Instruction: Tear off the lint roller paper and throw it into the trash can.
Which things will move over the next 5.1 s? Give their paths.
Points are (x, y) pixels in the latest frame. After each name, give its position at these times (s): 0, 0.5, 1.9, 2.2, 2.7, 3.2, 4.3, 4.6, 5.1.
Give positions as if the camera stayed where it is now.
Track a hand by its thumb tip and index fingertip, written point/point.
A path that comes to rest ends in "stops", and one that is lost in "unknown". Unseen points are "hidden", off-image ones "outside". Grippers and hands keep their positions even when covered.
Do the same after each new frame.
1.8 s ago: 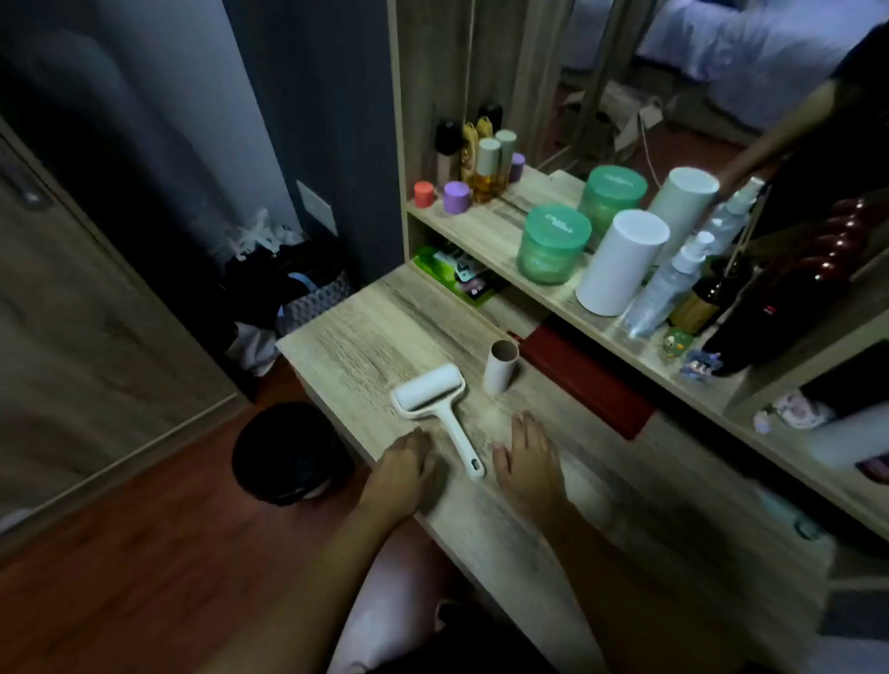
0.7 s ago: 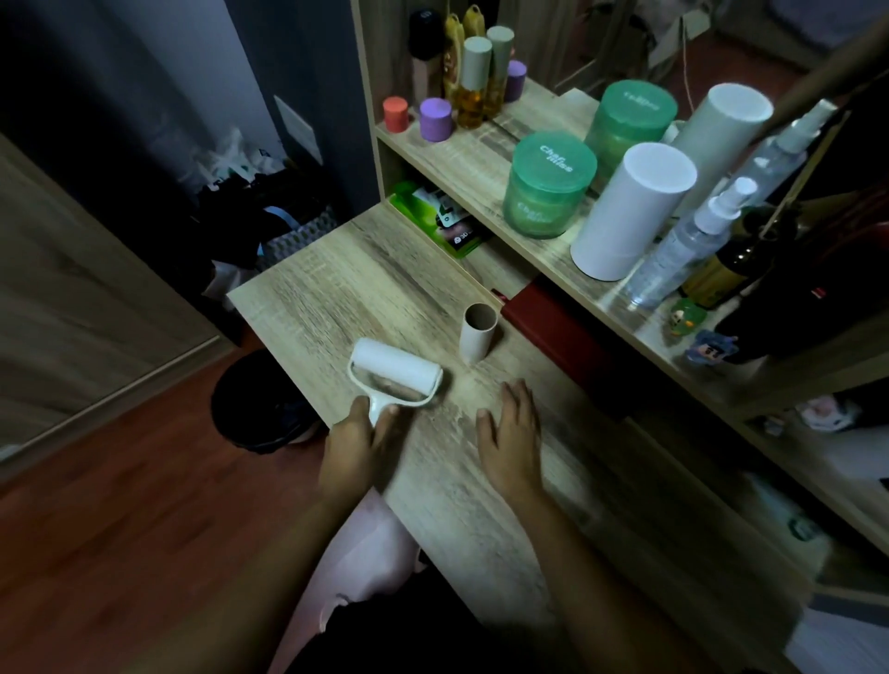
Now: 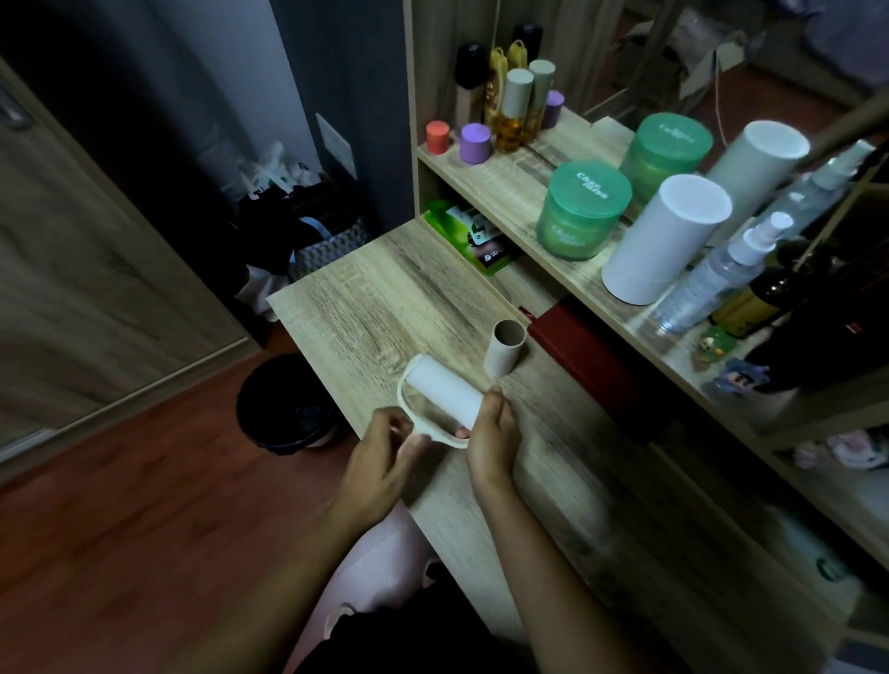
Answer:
white lint roller handle: (421, 428) (449, 451) (474, 465) (477, 475) (494, 470) (503, 468) (516, 477) (506, 479) (506, 479)
white lint paper roll: (446, 391) (459, 402) (481, 414) (482, 420) (488, 417) (470, 416) (445, 418) (448, 420) (416, 426)
left hand: (420, 431)/(408, 427) (429, 389)/(423, 379) (460, 410)/(445, 374) (461, 412)/(442, 379) (476, 416)/(458, 379) (444, 416)/(443, 407) (419, 418)/(419, 409) (423, 420)/(426, 412) (395, 421)/(379, 414)
right hand: (496, 394)/(480, 395) (509, 387)/(491, 391) (534, 401)/(516, 412) (533, 408)/(514, 419) (539, 395)/(520, 408) (522, 411)/(512, 386) (535, 423)/(530, 405) (492, 414)/(486, 397) (484, 413)/(480, 404)

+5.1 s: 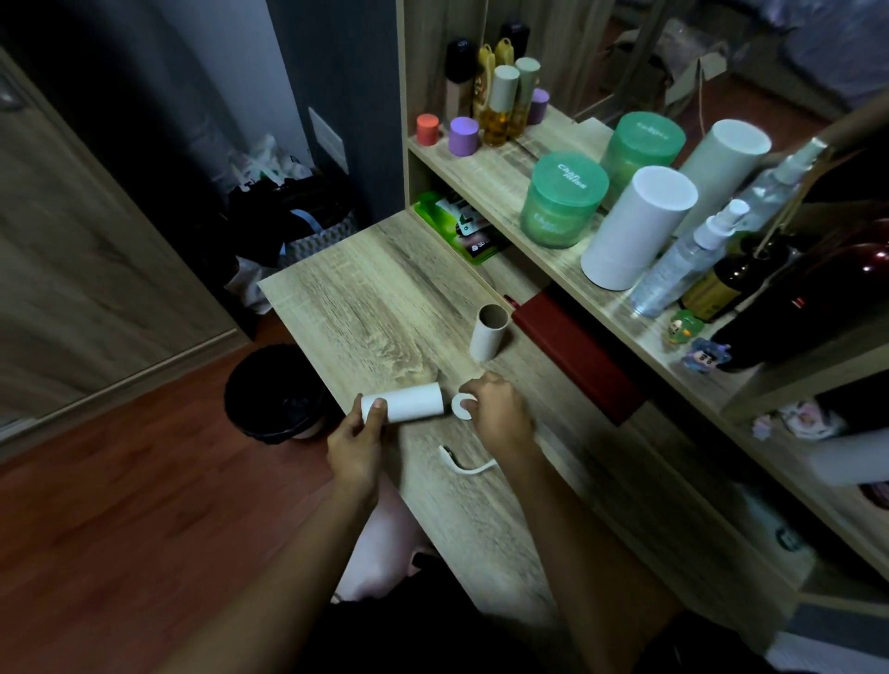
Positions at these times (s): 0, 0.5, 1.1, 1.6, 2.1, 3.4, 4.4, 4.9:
white lint paper roll: (403, 404) (418, 405) (454, 411) (487, 381) (401, 366) (300, 406) stops
round white end cap: hidden hidden (408, 403) (433, 413) (401, 412) stops
left hand: (383, 398)/(367, 395) (397, 401)/(383, 392) (411, 400)/(409, 395) (443, 432)/(434, 409) (336, 376)/(322, 353) (234, 387)/(218, 388) (176, 354)/(169, 347) (156, 316)/(162, 303)
right hand: (469, 394)/(464, 386) (473, 380)/(467, 386) (456, 410)/(475, 404) (488, 393)/(495, 372) (376, 379)/(388, 353) (267, 393)/(282, 387) (203, 348)/(229, 334) (161, 303)/(219, 282)

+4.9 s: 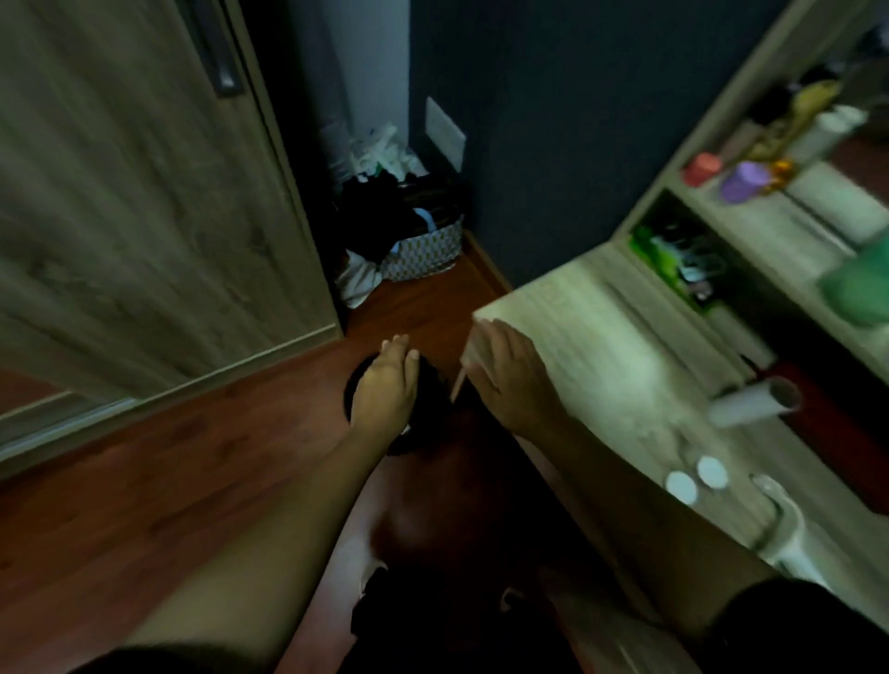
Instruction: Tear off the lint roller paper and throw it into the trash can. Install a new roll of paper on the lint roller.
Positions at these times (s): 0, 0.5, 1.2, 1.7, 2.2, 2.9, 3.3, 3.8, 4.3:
white lint paper roll: (753, 403) (753, 403) (755, 403) (839, 463) outside outside outside (844, 465) (826, 456)
round white end cap: (711, 471) (711, 471) (711, 471) (711, 471) (711, 471) (711, 471) (707, 472) outside (873, 447)
round white end cap: (681, 488) (681, 488) (756, 473) (823, 460) (881, 479) (841, 460) (829, 452) (767, 455) hidden
left hand: (414, 354)/(405, 335) (669, 462)/(634, 431) (712, 499)/(685, 483) (835, 467)/(820, 441) outside/(866, 446) (859, 468)/(831, 424) (850, 460)/(820, 415) (772, 450)/(776, 440) (774, 455)/(756, 437)
right hand: (462, 353)/(483, 323) (738, 423)/(736, 377) (764, 416)/(744, 373) outside/(852, 447) outside/(875, 449) (781, 441)/(753, 418) (722, 478)/(694, 449) (875, 490)/outside (870, 466)/(853, 427)

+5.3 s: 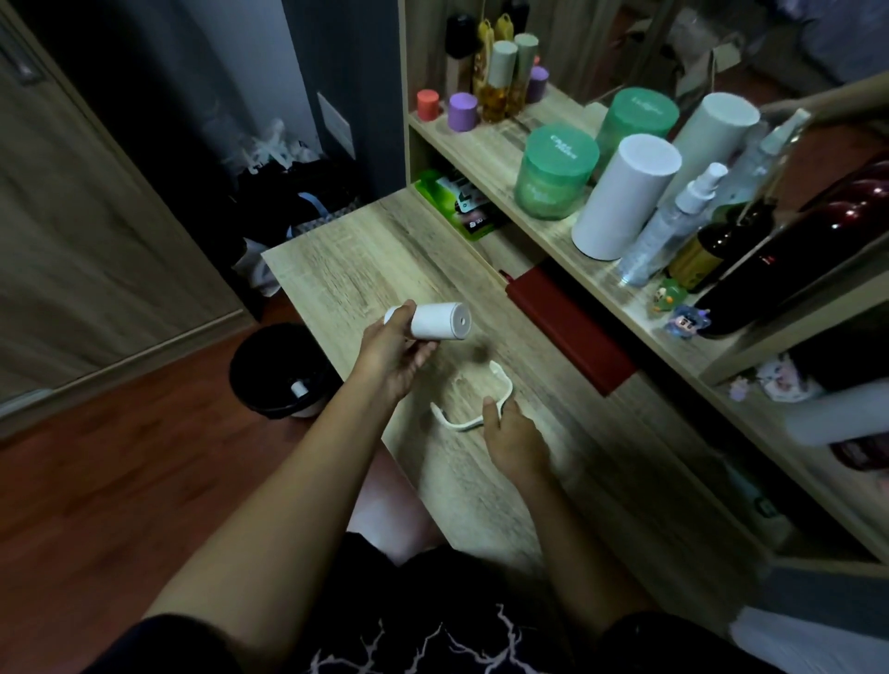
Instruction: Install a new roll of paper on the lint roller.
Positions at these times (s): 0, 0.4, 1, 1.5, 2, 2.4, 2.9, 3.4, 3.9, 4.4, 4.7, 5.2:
white lint roller handle: (497, 413) (488, 354) (473, 353) (454, 347) (446, 356) (449, 361) (447, 370) (447, 359) (450, 366) (459, 365) (474, 358) (478, 337)
white lint paper roll: (432, 321) (411, 334) (416, 344) (408, 324) (404, 331) (405, 338) (404, 346) (411, 333) (431, 325) (445, 319) (447, 319) (451, 295)
round white end cap: (461, 321) (425, 366) (415, 388) hidden hidden hidden hidden hidden hidden hidden hidden hidden
left hand: (414, 302)/(415, 312) (404, 313)/(404, 308) (412, 326)/(413, 307) (434, 340)/(405, 285) (427, 348)/(404, 291) (433, 316)/(407, 299) (428, 332)/(408, 314) (437, 326)/(402, 303) (454, 328)/(429, 287) (469, 327)/(448, 278) (362, 265)/(359, 234) (379, 277)/(371, 256)
right hand: (488, 396)/(497, 409) (479, 343)/(481, 361) (458, 340)/(468, 357) (449, 322)/(456, 349) (444, 330)/(449, 357) (449, 334)/(457, 362) (448, 342)/(464, 379) (450, 330)/(451, 358) (459, 360)/(449, 359) (465, 361)/(451, 347) (484, 352)/(463, 352) (484, 332)/(468, 339)

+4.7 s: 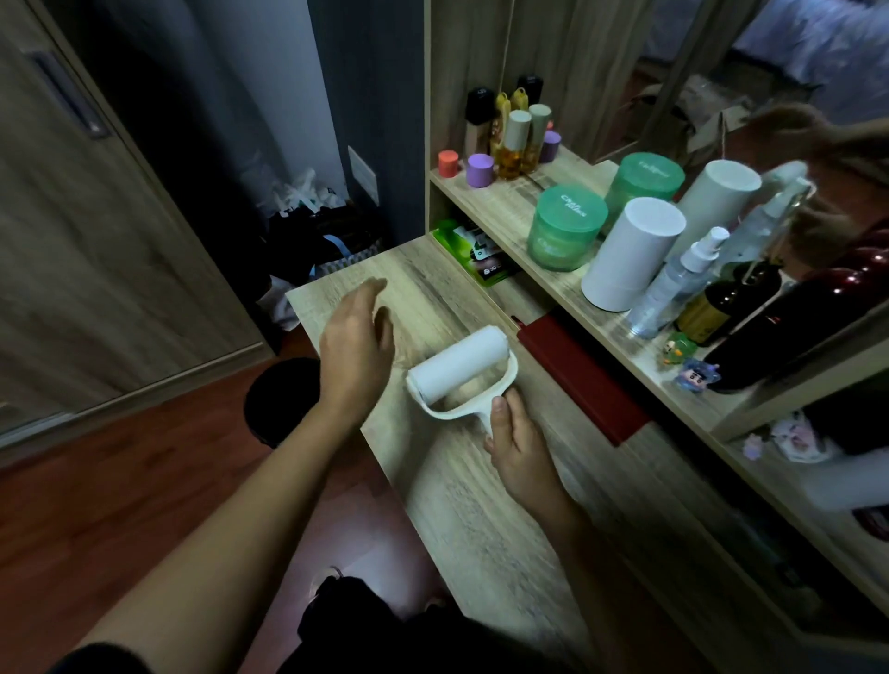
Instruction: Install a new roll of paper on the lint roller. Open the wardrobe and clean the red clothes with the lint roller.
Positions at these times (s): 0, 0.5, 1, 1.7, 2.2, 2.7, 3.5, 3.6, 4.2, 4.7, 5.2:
white lint roller handle: (482, 404) (487, 384) (423, 364) (87, 255) (75, 145) (117, 73) outside outside outside outside outside
white lint paper roll: (457, 364) (462, 342) (397, 322) (50, 213) (48, 108) (97, 40) outside outside outside outside outside
wooden sliding wardrobe door: (90, 250) (90, 250) (90, 250) (90, 250) (90, 250) outside outside outside outside outside outside
left hand: (379, 310)/(378, 282) (394, 323)/(388, 302) (323, 304)/(327, 300) outside outside (64, 118)/(72, 117) outside outside outside outside outside
right hand: (492, 398)/(472, 397) (493, 378)/(477, 385) (433, 357)/(421, 362) (59, 264)/(87, 259) (58, 152)/(77, 157) (102, 77)/(117, 83) outside outside outside outside outside

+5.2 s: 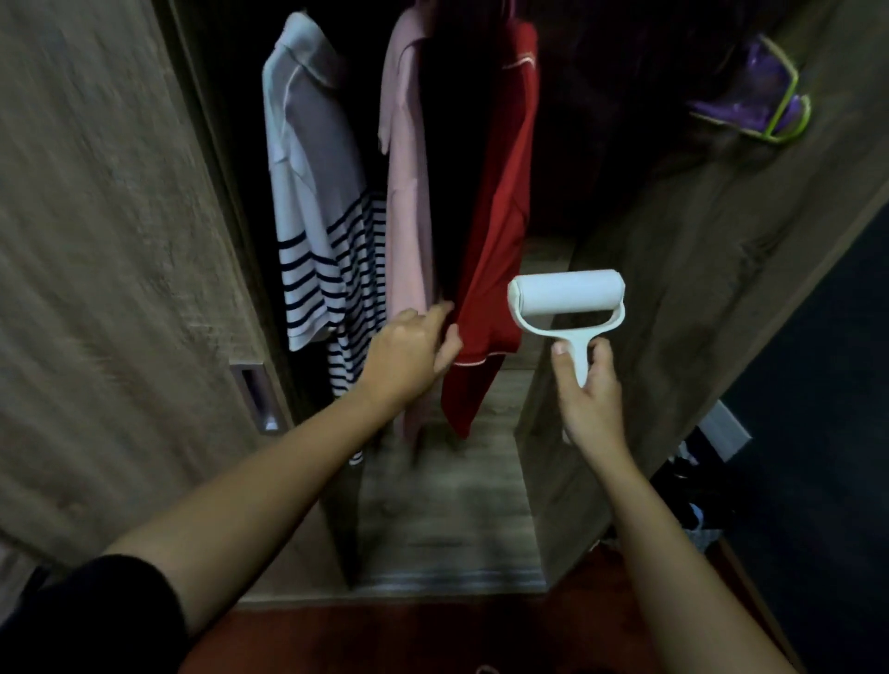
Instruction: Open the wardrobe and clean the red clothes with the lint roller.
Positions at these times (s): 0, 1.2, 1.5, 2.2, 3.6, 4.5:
white lint roller handle: (578, 338) (371, 222) (390, 197) (412, 186) (415, 273) (483, 152)
white lint paper roll: (568, 292) (341, 185) (356, 159) (389, 147) (386, 253) (464, 121)
red polo shirt: (493, 236) (429, 224) (418, 218) (404, 210) (409, 203) (401, 199)
left hand: (458, 329)/(446, 309) (224, 188)/(234, 208) (226, 188)/(230, 208) (228, 191)/(243, 200) (230, 188)/(249, 196) (224, 192)/(236, 193)
right hand: (558, 345)/(563, 352) (366, 241)/(364, 252) (394, 196)/(387, 212) (413, 200)/(409, 209) (423, 286)/(417, 296) (488, 177)/(475, 192)

